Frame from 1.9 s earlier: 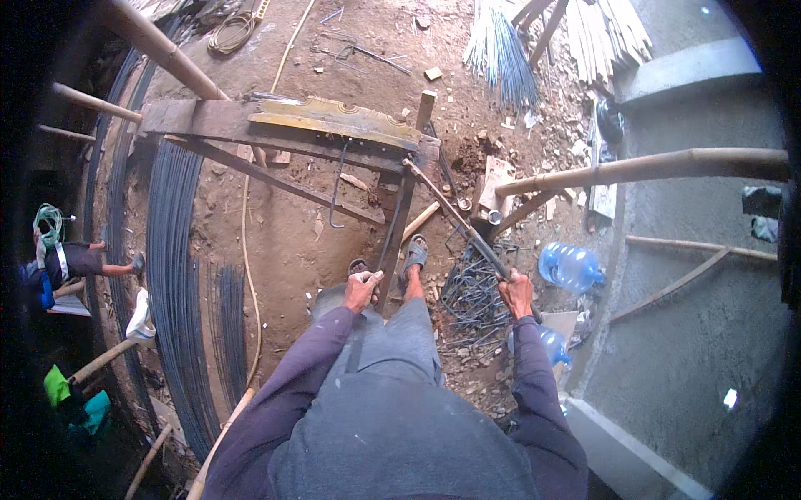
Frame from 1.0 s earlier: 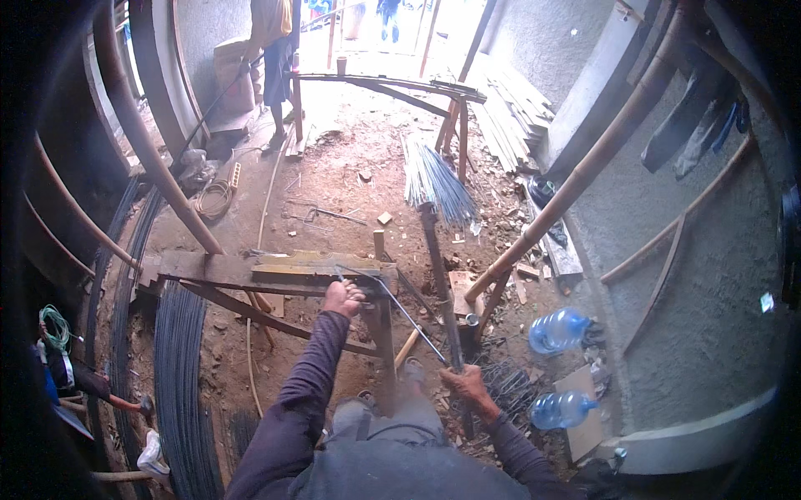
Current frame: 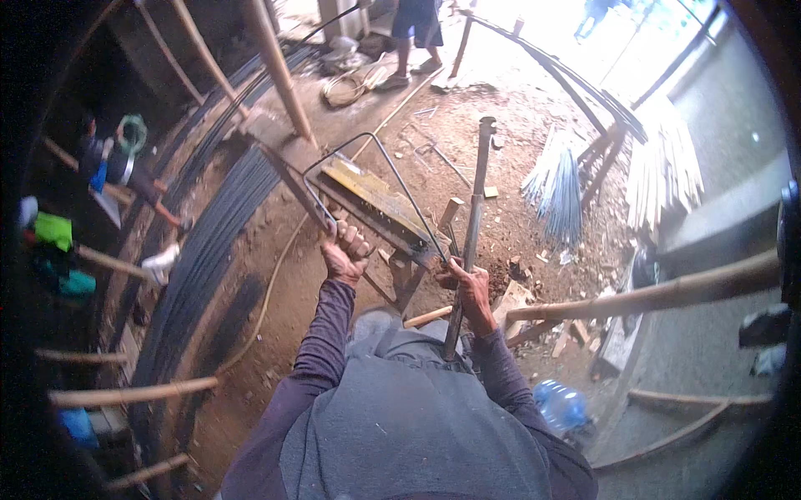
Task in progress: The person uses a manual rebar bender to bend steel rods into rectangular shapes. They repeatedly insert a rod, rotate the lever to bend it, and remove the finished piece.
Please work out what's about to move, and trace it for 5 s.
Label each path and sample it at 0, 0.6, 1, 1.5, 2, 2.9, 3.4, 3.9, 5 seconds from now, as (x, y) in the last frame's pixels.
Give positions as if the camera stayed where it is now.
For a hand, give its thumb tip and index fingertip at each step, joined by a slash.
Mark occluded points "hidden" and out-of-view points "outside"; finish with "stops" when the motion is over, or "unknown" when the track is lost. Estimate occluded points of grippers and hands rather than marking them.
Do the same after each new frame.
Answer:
long metal rebar bending lever: (472, 237) (462, 224) (463, 234) (461, 244) (477, 238) (497, 225) (499, 232) (498, 245) (451, 342)
steel rod bent into a rectangle: (373, 194) (377, 238) (386, 250) (392, 249) (392, 260) (386, 256) (386, 259) (377, 263) (379, 255)
left hand: (324, 221)/(339, 236) (334, 227)/(332, 232) (346, 240)/(347, 250) (366, 220)/(362, 236) (367, 225)/(361, 239) (363, 220)/(360, 234) (360, 224)/(356, 239) (355, 220)/(351, 233) (369, 213)/(359, 232)
right hand: (454, 264)/(450, 263) (456, 258)/(459, 262) (457, 271)/(461, 279) (456, 276)/(465, 281) (491, 278)/(502, 277) (520, 205)/(521, 203) (522, 215)/(524, 213) (535, 227)/(536, 225) (461, 379)/(468, 382)

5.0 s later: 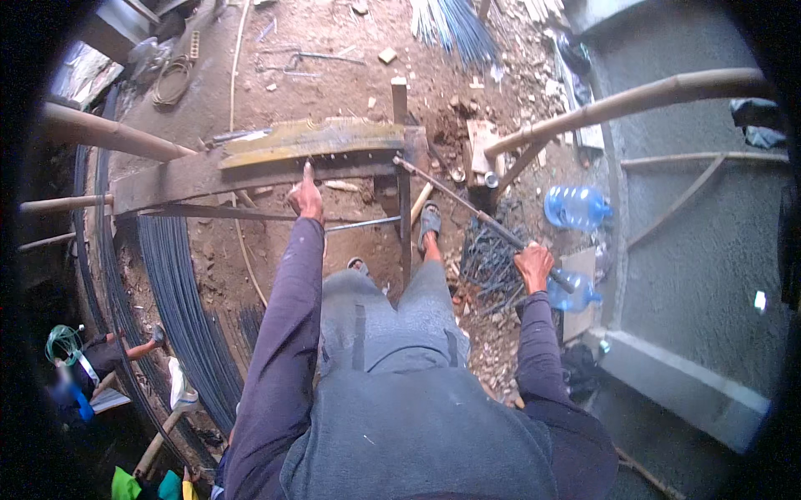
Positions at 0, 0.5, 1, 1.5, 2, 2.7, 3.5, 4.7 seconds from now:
long metal rebar bending lever: (486, 220) (489, 200) (514, 201) (549, 181) (504, 160) (487, 209) (483, 192) (460, 210)
steel rod bent into a rectangle: (354, 194) (357, 187) (373, 158) (372, 126) (391, 144) (433, 182) (424, 203) (414, 203)
left hand: (308, 162)/(314, 189) (364, 214)/(350, 203) (316, 142)/(312, 153) (293, 198)/(326, 237) (363, 210)/(374, 226) (409, 120)/(400, 122) (381, 155)/(378, 154) (366, 202)/(373, 202)
right hand: (522, 248)/(528, 246) (530, 228)/(534, 221) (494, 261)/(494, 261) (519, 200)/(503, 196) (487, 153)/(458, 145) (487, 177)/(460, 195) (480, 158)/(462, 171) (458, 189)/(444, 203)

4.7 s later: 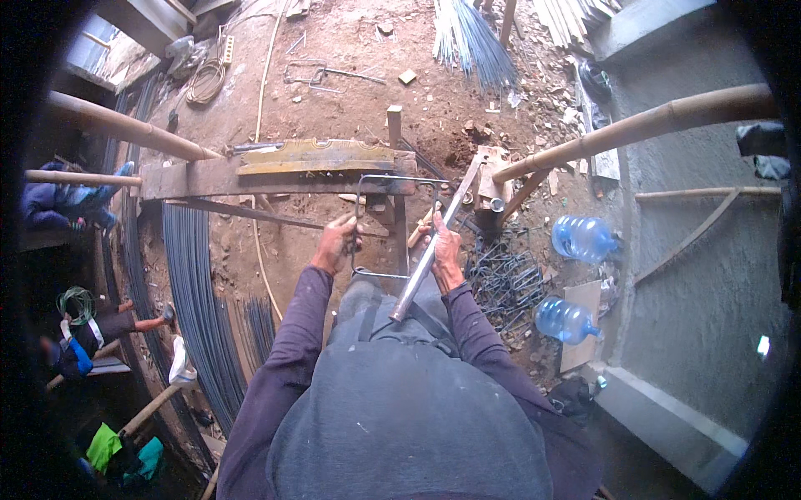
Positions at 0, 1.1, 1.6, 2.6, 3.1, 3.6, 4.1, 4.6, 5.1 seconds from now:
long metal rebar bending lever: (439, 235) (460, 241) (429, 218) (423, 220) (421, 214) (413, 219) (486, 193) (457, 262) (482, 243)
steel rod bent into a rectangle: (397, 225) (352, 217) (356, 211) (359, 210) (358, 205) (350, 207) stops
left hand: (354, 220)/(361, 221) (313, 175)/(315, 183) (318, 169)/(320, 176) (316, 187)/(318, 193) (309, 183)/(313, 188) (307, 188)/(308, 193) stops
right hand: (438, 215)/(426, 227) (450, 227)/(442, 239) (417, 208)/(414, 216) (418, 216)/(413, 220) (410, 205)/(408, 212) (402, 211)/(401, 216) (464, 214)/(469, 212) (474, 298)/(482, 303) (507, 268)/(510, 259)

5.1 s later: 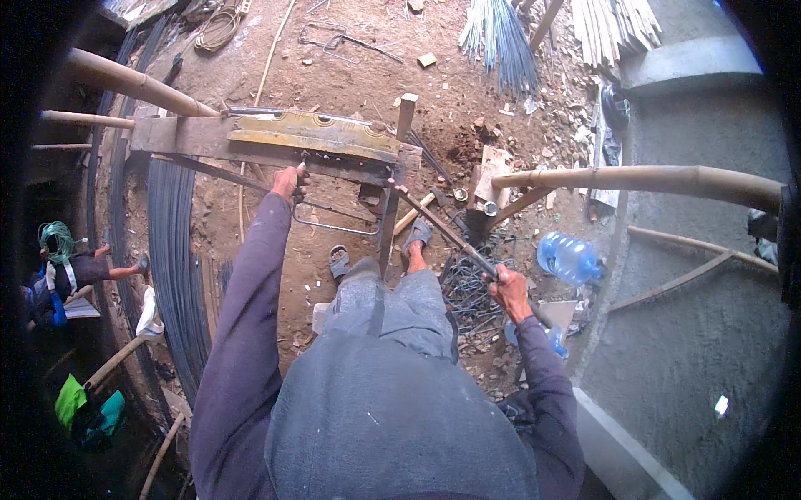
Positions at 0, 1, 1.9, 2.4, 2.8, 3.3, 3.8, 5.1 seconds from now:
long metal rebar bending lever: (472, 254) (466, 234) (449, 254) (452, 249) (452, 200) (498, 175) (465, 175) (411, 177)
steel rod bent into a rectangle: (343, 194) (341, 198) (339, 194) (342, 195) (353, 178) (395, 210) (404, 195) (353, 197)
left hand: (303, 165)/(306, 173) (300, 165)/(302, 176) (302, 162)/(302, 176) (301, 163)/(305, 172) (294, 140)/(296, 145) (341, 215)/(353, 214) (361, 205)/(377, 204) (344, 245)/(346, 238)
right hand: (491, 283)/(496, 276) (495, 255)/(498, 251) (464, 282)/(469, 281) (467, 279)/(474, 276) (456, 250)/(464, 250) (493, 209)/(489, 210) (463, 204)/(453, 200) (404, 210)/(397, 204)

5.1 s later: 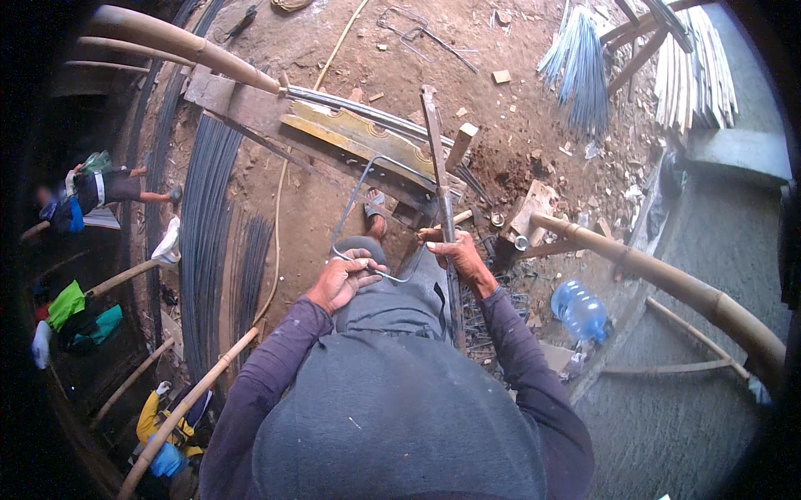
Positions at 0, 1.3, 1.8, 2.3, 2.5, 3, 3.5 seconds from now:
long metal rebar bending lever: (446, 215) (421, 226) (477, 237) (473, 285) (472, 286) (516, 254) (538, 206)
left hand: (365, 262)/(369, 255) (353, 192)/(353, 200) (359, 195)/(353, 202) (357, 198)/(352, 200) (358, 197)/(354, 199) (390, 182)/(358, 185) (406, 178)/(360, 181)
right hand: (429, 246)/(426, 236) (407, 252)/(414, 250) (470, 271)/(476, 266) (497, 317)/(503, 313) (495, 319)/(502, 314) (532, 294)/(546, 297) (562, 218)/(567, 210)

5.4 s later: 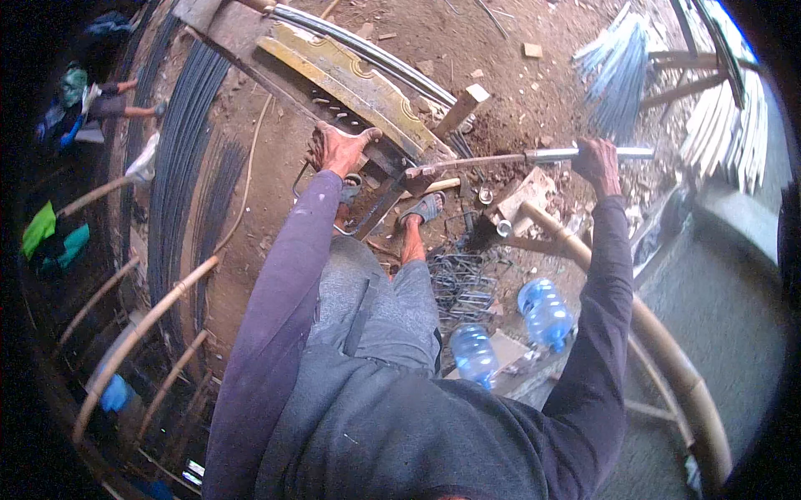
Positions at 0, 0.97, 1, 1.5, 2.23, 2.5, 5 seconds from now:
long metal rebar bending lever: (528, 156) (426, 276) (431, 275) (452, 275) (355, 332) (359, 316) (466, 296)
steel rod bent into a rectangle: (353, 185) (362, 174) (365, 172) (377, 143) (434, 233) (473, 345) hidden
left hand: (380, 134)/(321, 121) (390, 119)/(338, 109) (390, 120)/(337, 109) (339, 103)/(338, 104) (408, 230)/(417, 222) (457, 356)/(472, 341) (233, 52)/(231, 45)
right hand: (578, 154)/(581, 152) (420, 316)/(425, 318) (425, 316)/(431, 317) (426, 325)/(430, 336) (343, 332)/(339, 337) (345, 327)/(340, 331) (446, 316)/(453, 323)

